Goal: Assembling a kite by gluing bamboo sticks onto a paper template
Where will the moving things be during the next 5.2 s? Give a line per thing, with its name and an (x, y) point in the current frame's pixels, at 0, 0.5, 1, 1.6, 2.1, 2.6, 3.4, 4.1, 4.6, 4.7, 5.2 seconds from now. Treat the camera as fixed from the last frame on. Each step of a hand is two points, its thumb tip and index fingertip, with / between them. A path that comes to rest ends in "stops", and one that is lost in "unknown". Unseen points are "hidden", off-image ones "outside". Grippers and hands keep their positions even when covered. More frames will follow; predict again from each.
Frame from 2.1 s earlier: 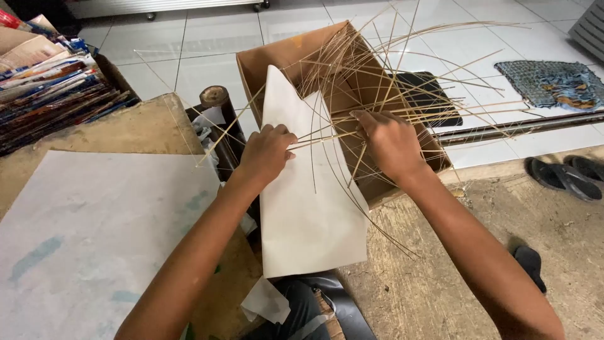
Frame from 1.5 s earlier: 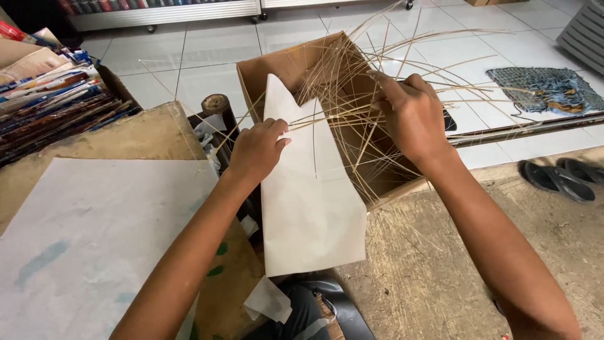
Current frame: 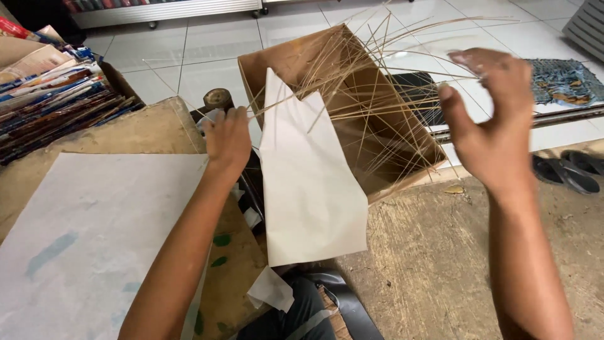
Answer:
bundle of thin bamboo kite frames: (349, 90) (350, 107) (350, 107) (336, 82) (346, 91) (335, 71) (324, 105) (324, 113) (327, 114) (328, 112) (321, 110)
left hand: (233, 130)/(241, 123) (347, 209)/(350, 151) (326, 166)/(325, 155) (197, 18)/(212, 21) (313, 96)/(311, 94) outside/(240, 13) (184, 84)/(214, 91) (248, 145)/(245, 142) (255, 155)/(254, 162) (255, 153)/(255, 160) (248, 146)/(249, 138)
right hand: (443, 86)/(452, 59) (425, 117)/(422, 93) (451, 107)/(456, 87) (420, 131)/(427, 109) (361, 122)/(360, 96) (314, 99)/(306, 60) (284, 132)/(272, 92) (289, 142)/(283, 110) (310, 136)/(307, 109) (314, 140)/(317, 117) (308, 153)/(304, 132)

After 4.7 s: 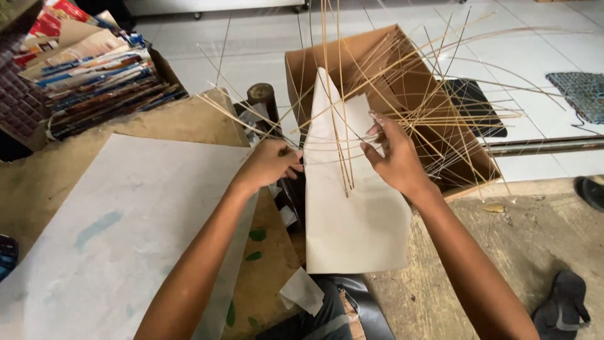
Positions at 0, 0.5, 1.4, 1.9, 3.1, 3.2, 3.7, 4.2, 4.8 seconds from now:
bundle of thin bamboo kite frames: (382, 118) (376, 116) (373, 119) (372, 118) (372, 117) (372, 117) (367, 116) (370, 121) (374, 113)
left hand: (302, 154)/(300, 160) (296, 147)/(297, 138) (278, 148)/(274, 137) (278, 119)/(287, 120) (237, 137)/(249, 146) (226, 135)/(236, 142) (236, 138)/(239, 141) (280, 144)/(280, 138) (278, 127)/(226, 126)
right hand: (364, 146)/(370, 123) (356, 158)/(356, 137) (376, 145)/(370, 118) (370, 150)/(360, 121) (424, 125)/(408, 88) (425, 122)/(414, 89) (414, 122)/(411, 88) (362, 149)/(366, 127) (491, 153)/(540, 132)

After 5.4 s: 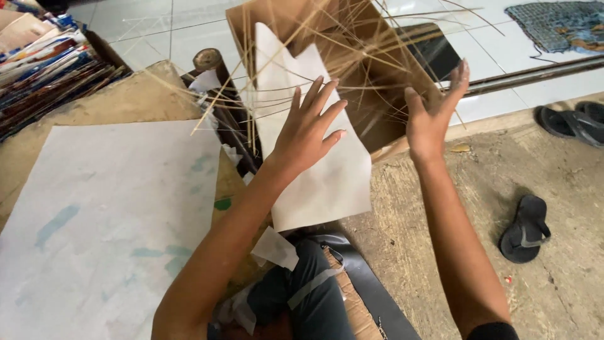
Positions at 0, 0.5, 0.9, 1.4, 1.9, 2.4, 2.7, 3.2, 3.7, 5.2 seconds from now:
bundle of thin bamboo kite frames: (321, 66) (321, 66) (334, 59) (356, 58) (359, 64) (343, 51) (339, 49) (342, 54) (326, 50) (322, 52)
left hand: (342, 132)/(343, 103) (369, 120)/(372, 89) (346, 87)/(356, 70) (411, 113)/(417, 81) (400, 98)/(417, 76) (375, 73)/(391, 55) (363, 71)/(376, 50) (377, 107)/(390, 62) (354, 77)/(360, 52) (353, 93)/(360, 69)
right hand: (409, 92)/(466, 61) (426, 95)/(464, 73) (436, 95)/(480, 77) (451, 103)/(498, 77) (450, 94)/(494, 68) (476, 76)/(528, 51) (542, 77)/outside (396, 97)/(442, 55) (427, 96)/(464, 58) (454, 93)/(516, 67)

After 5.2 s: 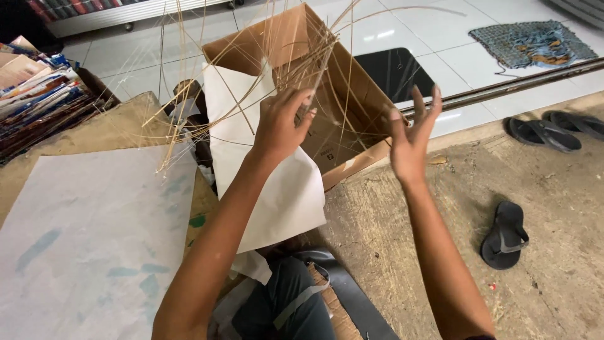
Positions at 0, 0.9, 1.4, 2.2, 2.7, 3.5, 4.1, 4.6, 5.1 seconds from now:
bundle of thin bamboo kite frames: (278, 80) (278, 81) (270, 80) (244, 81) (251, 82) (242, 86) (238, 87) (232, 84) (226, 85)
single bamboo kite frame with string: hidden hidden hidden hidden hidden hidden (338, 84) (399, 75) (363, 73)
left hand: (311, 114)/(314, 93) (323, 108)/(315, 79) (314, 109)/(306, 86) (263, 94)/(253, 80) (269, 102)/(262, 84) (262, 104)/(254, 89) (258, 106)/(251, 90) (248, 100)/(240, 95) (236, 101)/(244, 101)
right hand: (394, 109)/(441, 85) (363, 120)/(419, 97) (368, 78)/(421, 61) (396, 79)/(405, 63) (319, 119)/(311, 104) (291, 129)/(304, 100) (323, 113)/(335, 88) (424, 93)/(442, 68) (362, 111)/(381, 87)

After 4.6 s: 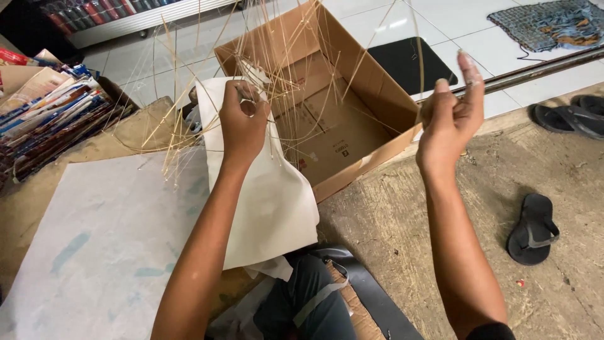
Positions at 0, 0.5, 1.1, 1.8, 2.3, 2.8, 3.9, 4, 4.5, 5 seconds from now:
bundle of thin bamboo kite frames: (245, 85) (239, 87) (237, 89) (224, 90) (228, 87) (206, 116) outside stops
single bamboo kite frame with string: (415, 66) (377, 66) (361, 73) (369, 74) (457, 41) hidden (33, 288) (58, 260) (73, 264) (90, 246)
left hand: (261, 101)/(253, 96) (249, 102)/(257, 102) (242, 108)/(248, 114) (217, 104)/(222, 110) (266, 86)/(260, 76) (300, 72)/(294, 109) outside outside outside (40, 274)/(30, 263)
right hand: (443, 84)/(462, 56) (377, 105)/(397, 79) (349, 128)/(386, 89) (365, 121)/(402, 84) (449, 87)/(531, 40) (571, 185)/(564, 207) (88, 331)/(37, 306) (94, 325)/(51, 294) (106, 321)/(78, 272) (89, 339)/(79, 269)

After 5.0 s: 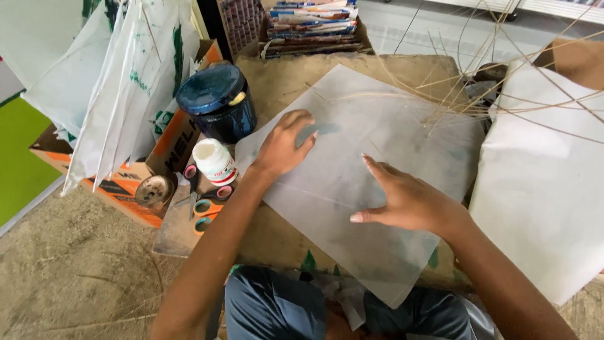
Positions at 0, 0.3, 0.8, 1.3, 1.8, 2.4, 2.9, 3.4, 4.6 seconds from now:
bundle of thin bamboo kite frames: (500, 80) (500, 80) (500, 80) (500, 80) (500, 80) (500, 80) (500, 80) (500, 80) outside
single bamboo kite frame with string: (359, 142) (350, 138) (348, 139) (356, 143) (358, 143) (370, 148) (342, 142) (343, 147) (356, 126)
left hand: (314, 135)/(315, 122) (322, 126)/(326, 115) (320, 137)/(328, 131) (324, 143)/(327, 123) (327, 142)/(325, 129) (335, 139)/(325, 133) (331, 137)/(325, 131) (350, 127)/(348, 112) (518, 139)/(518, 128)
right hand: (354, 218)/(368, 155) (357, 174)/(355, 137) (366, 160)/(357, 132) (370, 160)/(363, 136) (371, 162)/(365, 139) (381, 172)/(377, 144) (366, 165)/(368, 141) (414, 151)/(404, 116) (588, 138)/outside

